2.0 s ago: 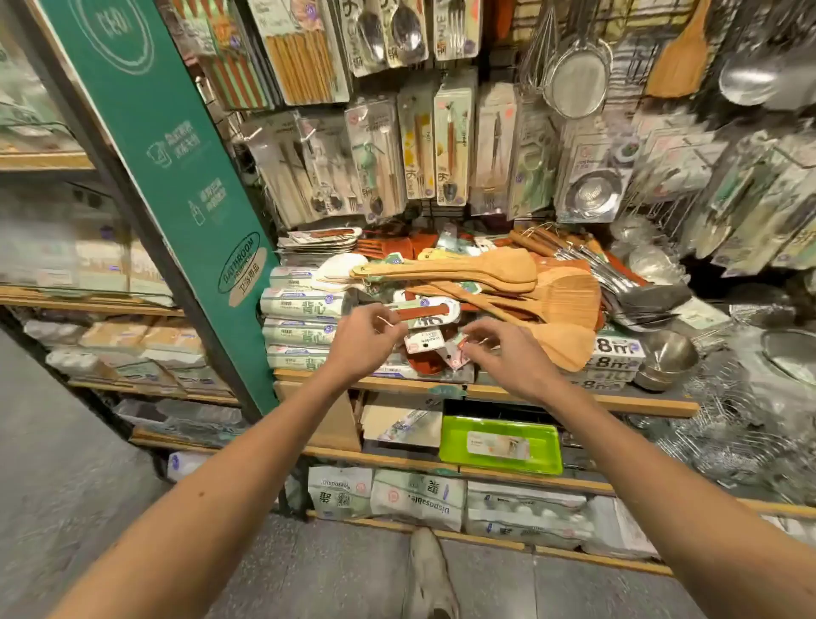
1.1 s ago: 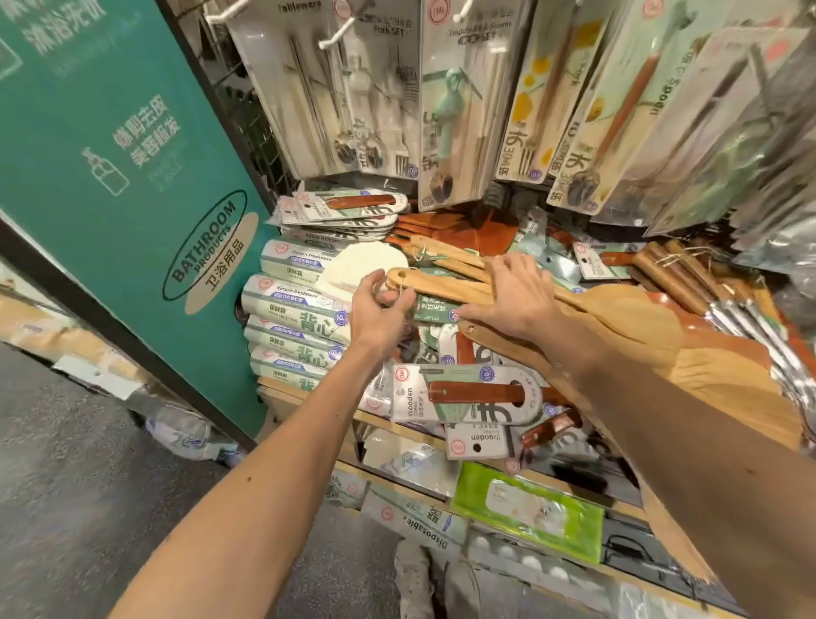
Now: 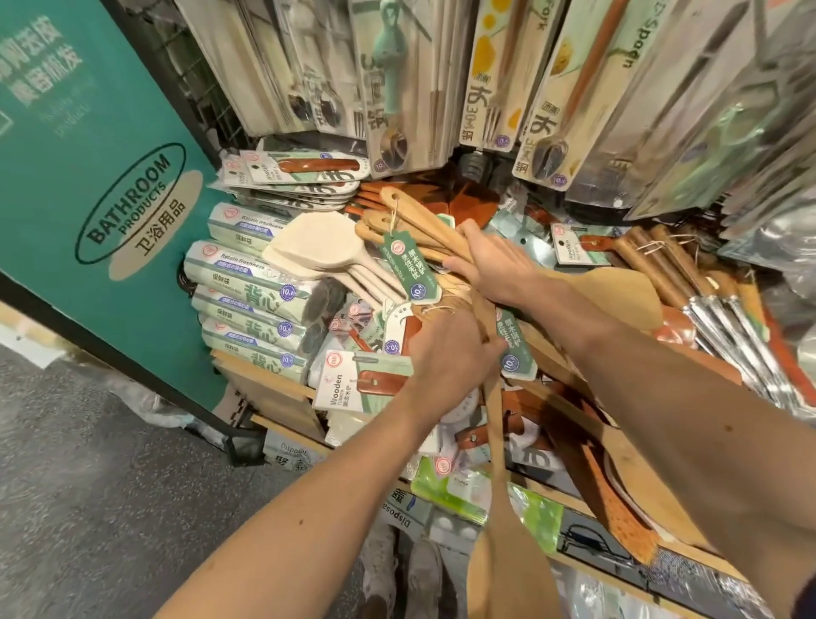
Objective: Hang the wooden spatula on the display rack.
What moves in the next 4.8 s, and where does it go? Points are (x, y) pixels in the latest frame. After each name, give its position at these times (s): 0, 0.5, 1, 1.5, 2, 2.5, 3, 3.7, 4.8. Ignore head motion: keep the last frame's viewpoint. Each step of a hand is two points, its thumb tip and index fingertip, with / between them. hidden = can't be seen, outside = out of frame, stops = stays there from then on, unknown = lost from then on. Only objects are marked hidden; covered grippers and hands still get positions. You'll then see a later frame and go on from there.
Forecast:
wooden spatula: (500, 485) (461, 406) (395, 388) (359, 396) (514, 502) outside hidden hidden hidden
light wooden spatula: (542, 274) (564, 274) (608, 274) outside hidden hidden hidden hidden hidden
left hand: (495, 335)/(479, 358) (462, 274)/(458, 274) (373, 148)/(395, 203) unknown
right hand: (444, 258)/(459, 242) (476, 218)/(497, 209) (452, 91)/(487, 81) unknown

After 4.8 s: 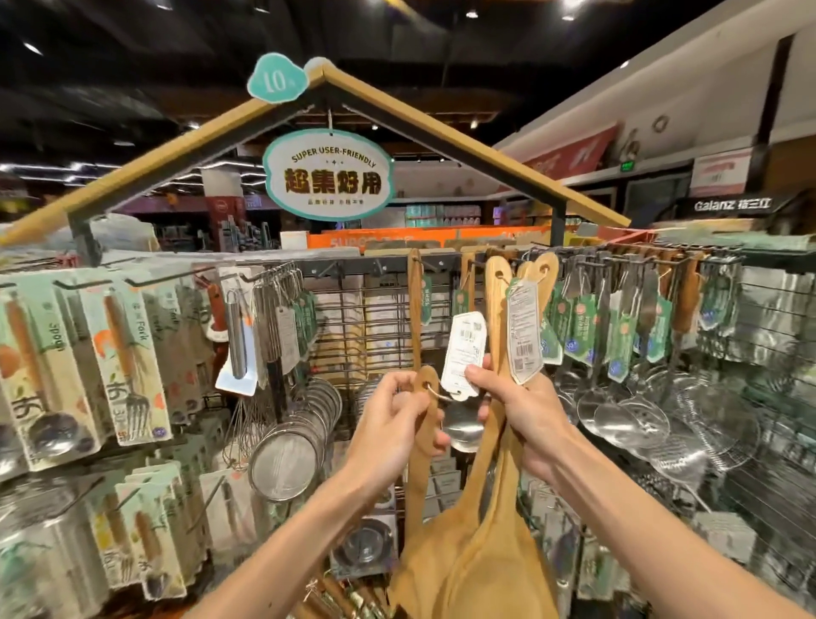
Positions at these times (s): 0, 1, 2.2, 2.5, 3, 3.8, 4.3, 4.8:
wooden spatula: (416, 504) (434, 439) (441, 455) stops
wooden spatula: hidden hidden (538, 523) (529, 546) (478, 615) (421, 536) (444, 487) (451, 439)
light wooden spatula: (507, 466) (533, 438) (543, 527) (547, 548) (578, 594) (549, 520) (564, 488) (569, 468)
left hand: (422, 387)/(431, 382) (447, 265)/(439, 254) (521, 371)/(479, 352) (519, 365)/(484, 336) (445, 355)/(451, 347) (441, 318)/(438, 341) (434, 287)/(447, 286) (432, 268)/(437, 255)
right hand: (465, 371)/(469, 363) (482, 359)/(489, 359) (475, 430)/(476, 419) (465, 465)/(498, 449) (473, 468)/(493, 451) (469, 421)/(493, 407) (491, 403)/(511, 394) (503, 388)/(513, 393)

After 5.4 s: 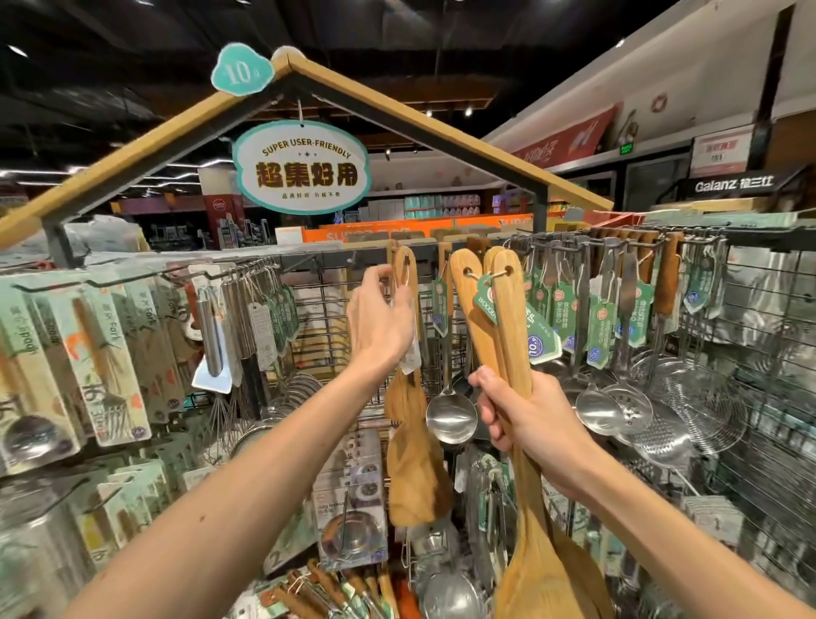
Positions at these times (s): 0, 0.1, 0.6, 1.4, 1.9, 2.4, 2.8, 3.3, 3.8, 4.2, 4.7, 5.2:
wooden spatula: (412, 408) (421, 423) (421, 423) (421, 423) (421, 423) (421, 423) (421, 423) hidden hidden hidden hidden hidden
wooden spatula: hidden (503, 435) (449, 524) (376, 548) (390, 453) (408, 421) (411, 398) (370, 405) stops
wooden spatula: hidden hidden hidden hidden hidden hidden hidden (474, 611) (469, 571) (489, 528) (456, 444) (431, 416)
light wooden spatula: (527, 466) (526, 472) (506, 523) (529, 538) (531, 490) (521, 478) (524, 503) (471, 566) outside (354, 580) (347, 534) (352, 524)
left hand: (403, 282)/(395, 264) (418, 300)/(415, 289) (426, 366)/(427, 387) (400, 354)/(402, 332) (407, 297)/(398, 267) (414, 301)/(408, 277) (416, 322)/(400, 292) (480, 436)/(424, 397) (410, 415)/(372, 386) (379, 385)/(372, 383) (357, 366)/(347, 365) (365, 356)/(355, 356)
right hand: (477, 368)/(467, 391) (474, 371)/(460, 390) (443, 414)/(417, 428) (472, 403)/(468, 439) (481, 380)/(486, 418) (474, 370)/(484, 404) (470, 400)/(497, 436) (428, 493)/(405, 496) (449, 446)/(443, 462) (447, 401)/(440, 427) (424, 314)/(415, 341) (415, 319)/(404, 341)

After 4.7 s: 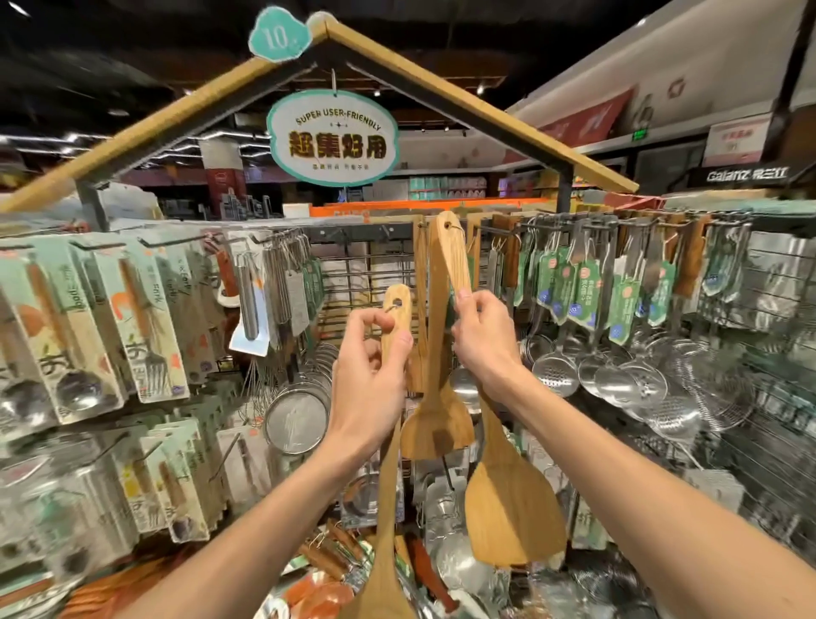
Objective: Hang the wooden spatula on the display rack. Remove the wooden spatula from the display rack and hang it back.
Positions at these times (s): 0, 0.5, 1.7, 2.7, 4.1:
wooden spatula: (488, 408) (461, 383) (443, 372) hidden hidden
light wooden spatula: (388, 485) (391, 477) (463, 412) (425, 342) (424, 321)
left hand: (405, 329)/(398, 326) (412, 320)/(404, 319) (454, 250)/(438, 213) (424, 262)/(416, 223) outside
right hand: (463, 285)/(451, 310) (450, 290)/(438, 312) (451, 311)/(457, 280) (432, 305)/(431, 259) outside

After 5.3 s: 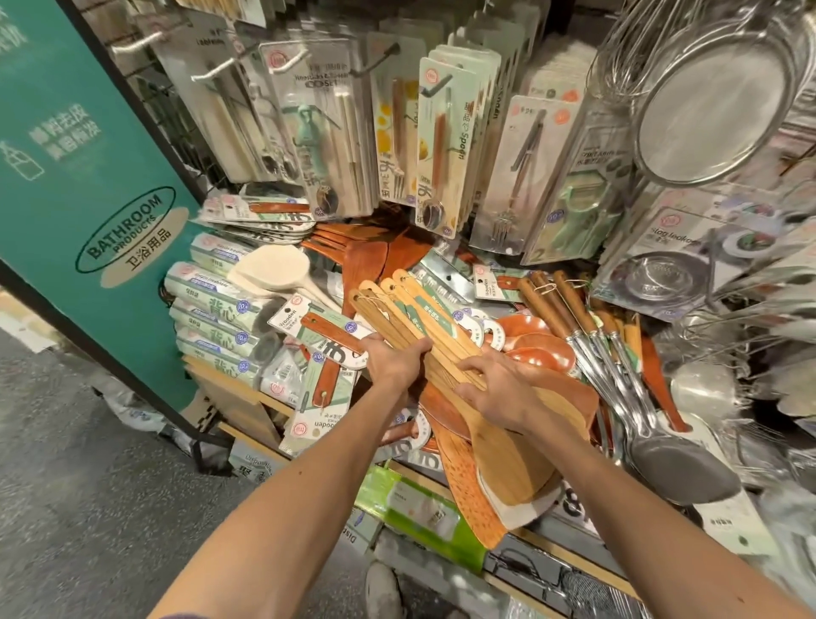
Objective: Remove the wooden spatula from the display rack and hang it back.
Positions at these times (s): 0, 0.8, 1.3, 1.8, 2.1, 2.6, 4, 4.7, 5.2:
brown wooden spatula: (440, 383) (443, 361) (484, 528) hidden hidden hidden hidden hidden hidden
reddish-brown wooden spatula: (453, 389) (470, 360) (604, 467) outside outside outside hidden hidden hidden
pale wooden spatula: (465, 364) (479, 347) (627, 449) outside hidden outside hidden hidden hidden
left hand: (431, 336)/(385, 338) (449, 302)/(437, 295) (518, 358)/(510, 356) outside unknown
right hand: (456, 384)/(456, 363) (451, 348)/(448, 352) (587, 440)/(586, 469) outside unknown

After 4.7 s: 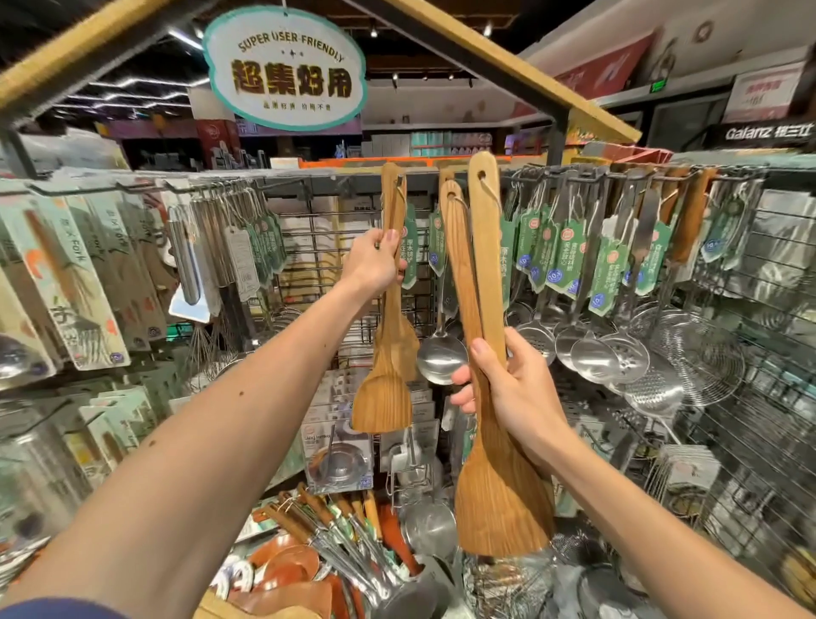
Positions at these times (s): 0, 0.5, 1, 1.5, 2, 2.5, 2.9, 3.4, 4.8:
brown wooden spatula: (386, 319) (397, 341) (397, 341) (397, 341) (397, 341) (397, 341) hidden hidden hidden
reddish-brown wooden spatula: (485, 389) (467, 409) (399, 448) (341, 430) (391, 363) (381, 355) (391, 324) (385, 331) (385, 331)
pale wooden spatula: (493, 357) (485, 367) (466, 398) (508, 398) (493, 387) (489, 385) (506, 381) (500, 393) (413, 377)
left hand: (391, 229)/(396, 234) (413, 303)/(420, 304) (407, 338)/(405, 345) (359, 314)/(371, 321) (395, 257)/(401, 264) (383, 259)/(392, 267) (390, 254)/(397, 264) (407, 286)/(404, 285) (400, 269)/(407, 271)
right hand: (474, 337)/(466, 337) (465, 352)/(458, 354) (441, 386)/(429, 388) (493, 352)/(486, 388) (476, 336)/(471, 374) (470, 333)/(466, 369) (486, 335)/(486, 375) (483, 352)/(479, 388) (405, 321)/(402, 330)

